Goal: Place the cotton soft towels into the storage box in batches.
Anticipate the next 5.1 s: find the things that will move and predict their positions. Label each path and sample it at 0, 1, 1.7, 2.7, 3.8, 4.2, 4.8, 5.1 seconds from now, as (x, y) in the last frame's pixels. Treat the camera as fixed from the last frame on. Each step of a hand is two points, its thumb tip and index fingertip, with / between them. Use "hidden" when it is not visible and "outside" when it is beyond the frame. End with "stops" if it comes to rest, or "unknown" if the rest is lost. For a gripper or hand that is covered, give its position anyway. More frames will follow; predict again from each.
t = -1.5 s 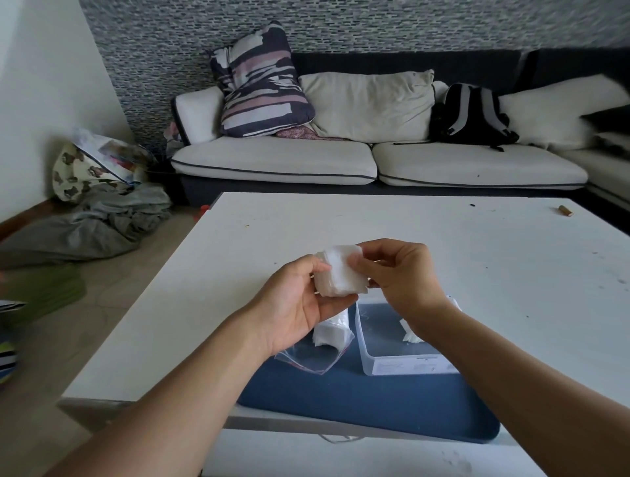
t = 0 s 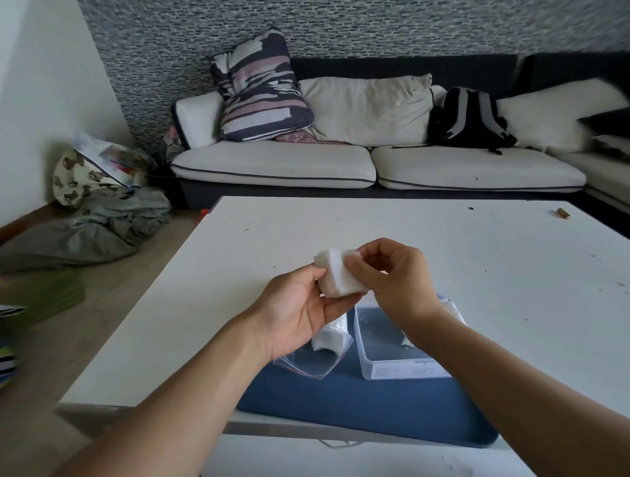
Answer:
stack of white cotton towels: (339, 272) (340, 269) (328, 267) (391, 307) (397, 324) (399, 331) hidden hidden
clear plastic bag of cotton towels: (325, 341) (325, 341) (325, 341) (325, 341) (325, 341) (325, 341) (323, 309) (324, 312)
left hand: (326, 271)/(354, 267) (352, 287)/(360, 284) (324, 242)/(350, 251) (396, 363)/(391, 339) (401, 380)/(392, 358) (367, 348)/(367, 321) (309, 278)/(302, 287) (310, 278)/(303, 288)
right hand: (350, 257)/(354, 264) (347, 242)/(339, 216) (314, 286)/(327, 229) (384, 305)/(402, 289) (392, 323)/(393, 336) (380, 306)/(382, 312) (348, 310)/(330, 282) (351, 314)/(340, 292)

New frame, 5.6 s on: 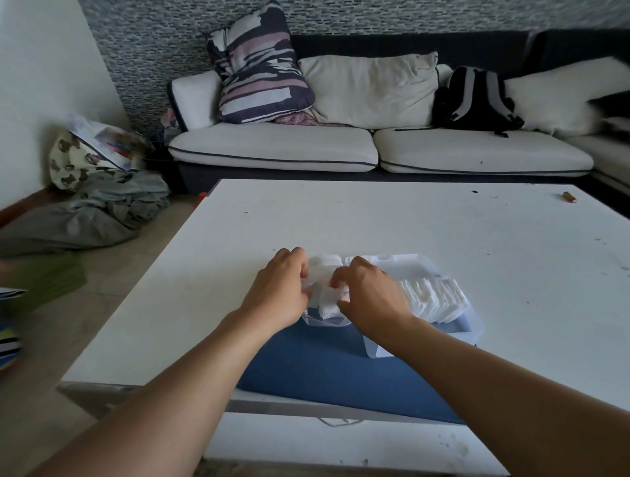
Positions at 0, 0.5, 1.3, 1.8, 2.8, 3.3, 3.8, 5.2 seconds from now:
stack of white cotton towels: (333, 298) (330, 296) (316, 284) (342, 268) (337, 258) (335, 263) (339, 267) (341, 257)
clear plastic bag of cotton towels: (320, 291) (321, 290) (321, 307) (340, 317) stops
left hand: (307, 288)/(302, 274) (304, 281)/(305, 273) (297, 296)/(291, 278) (326, 238)/(358, 245) (330, 226)/(357, 236) (333, 231)/(353, 237) (338, 235)/(356, 245) (355, 232)/(367, 240)
right hand: (351, 296)/(333, 281) (345, 289)/(336, 281) (325, 283)/(328, 276) (341, 264)/(330, 227) (343, 236)/(342, 227) (341, 242)/(335, 233) (344, 240)/(341, 229) (351, 226)/(325, 244)

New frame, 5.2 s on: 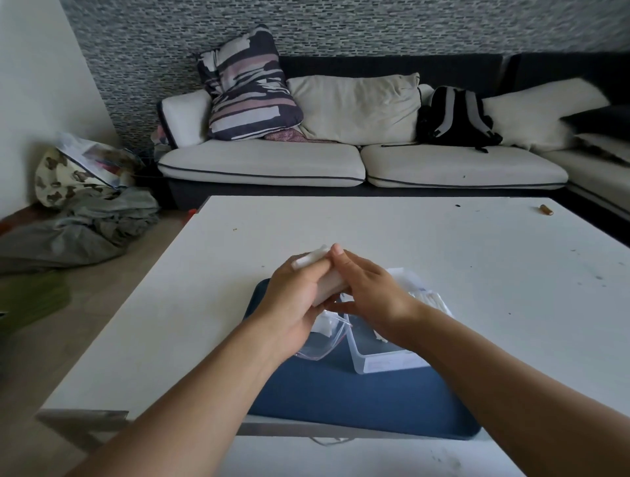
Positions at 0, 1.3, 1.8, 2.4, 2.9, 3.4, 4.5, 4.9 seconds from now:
stack of white cotton towels: (325, 275) (377, 321) hidden hidden hidden hidden hidden hidden
stack of white cotton towels: hidden hidden hidden hidden hidden hidden (324, 279) (310, 269)
clear plastic bag of cotton towels: (323, 331) (323, 331) (323, 331) (301, 306) (303, 297) (301, 298) (293, 333) (289, 339)
left hand: (338, 251)/(350, 258) (369, 375)/(368, 351) (371, 371)/(368, 355) (277, 305)/(271, 312) (284, 290)/(275, 297) (293, 291)/(282, 299) (285, 319)/(272, 302) (316, 266)/(319, 248)
right hand: (334, 245)/(310, 263) (375, 311)/(394, 298) (366, 328)/(367, 338) (320, 306)/(314, 296) (320, 291)/(316, 284) (304, 298)/(317, 290) (327, 282)/(328, 259) (314, 280)/(313, 260)

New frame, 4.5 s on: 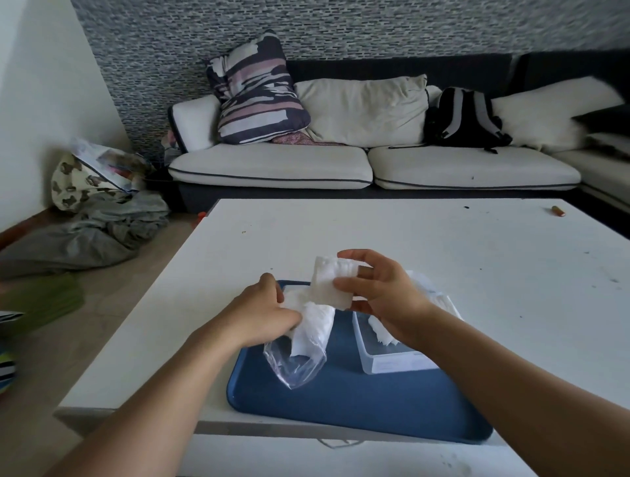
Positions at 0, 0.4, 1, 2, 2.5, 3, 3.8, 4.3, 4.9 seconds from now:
stack of white cotton towels: (333, 281) (319, 271) (316, 271) (325, 267) (327, 268) (332, 275) stops
left hand: (295, 320)/(281, 304) (325, 268)/(328, 250) (329, 277)/(312, 243) (331, 274)/(338, 256) (332, 274)/(339, 253) (323, 259)/(342, 256) (312, 261)/(340, 263) (306, 260)/(334, 264) (315, 264)/(343, 263)
right hand: (336, 283)/(337, 261) (324, 282)/(322, 262) (339, 262)/(353, 255) (333, 263)/(348, 255) (336, 259)/(341, 262) (333, 268)/(342, 253) (335, 273)/(346, 266) (332, 270)/(340, 267) (331, 274)/(338, 257)

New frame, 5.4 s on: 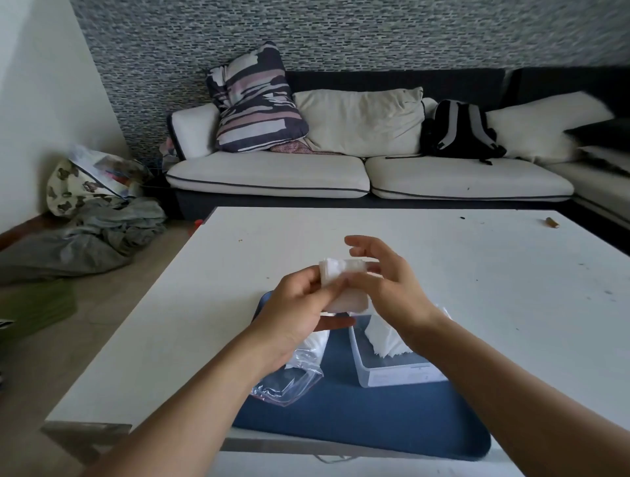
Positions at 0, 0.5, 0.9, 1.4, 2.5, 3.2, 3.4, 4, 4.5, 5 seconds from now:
stack of white cotton towels: (344, 285) (351, 301) (375, 319) (375, 336) hidden hidden hidden hidden hidden hidden
clear plastic bag of cotton towels: (302, 358) (302, 358) (302, 358) (302, 358) (287, 346) (302, 327) (305, 331) (313, 346) (318, 359) (318, 359)
left hand: (343, 277)/(354, 271) (346, 295)/(331, 265) (372, 352)/(371, 339) (380, 387)/(375, 363) (269, 372)/(262, 339) (296, 298)/(283, 309) (296, 329)/(288, 308) (302, 362)/(300, 315) (313, 264)/(332, 272) (317, 259)/(352, 278)
right hand: (341, 271)/(342, 244) (351, 287)/(358, 296) (372, 312)/(380, 318) (382, 322)/(394, 312) (308, 360)/(303, 359) (331, 326)/(322, 309) (332, 330)/(324, 321) (327, 302)/(334, 271) (327, 285)/(340, 246) (329, 283)/(326, 246)

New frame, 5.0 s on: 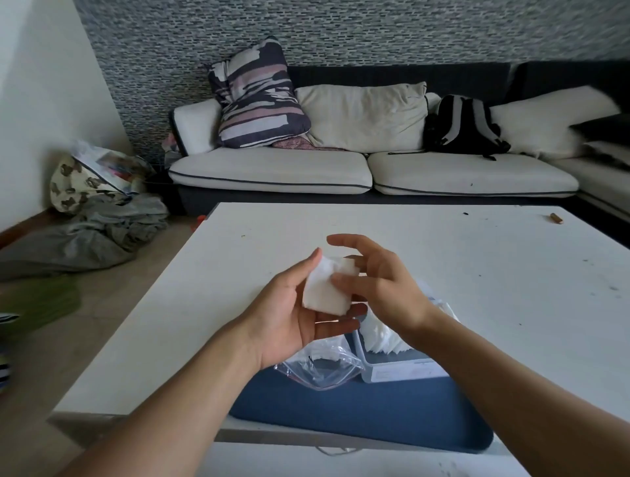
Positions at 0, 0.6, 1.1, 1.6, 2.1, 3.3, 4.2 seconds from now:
stack of white cotton towels: (329, 285) (325, 283) (326, 289) (330, 286) (326, 282) (370, 313) hidden
left hand: (321, 252)/(355, 272) (309, 246)/(346, 261) (316, 252)/(350, 273) (313, 249)/(348, 267) (332, 285)/(340, 267) (368, 334)/(371, 343) (362, 373)/(357, 378)
right hand: (332, 277)/(330, 239) (327, 273)/(328, 261) (334, 278)/(337, 274) (338, 267)/(335, 261) (340, 264)/(340, 275) (356, 304)/(367, 303) (368, 325)/(377, 294)

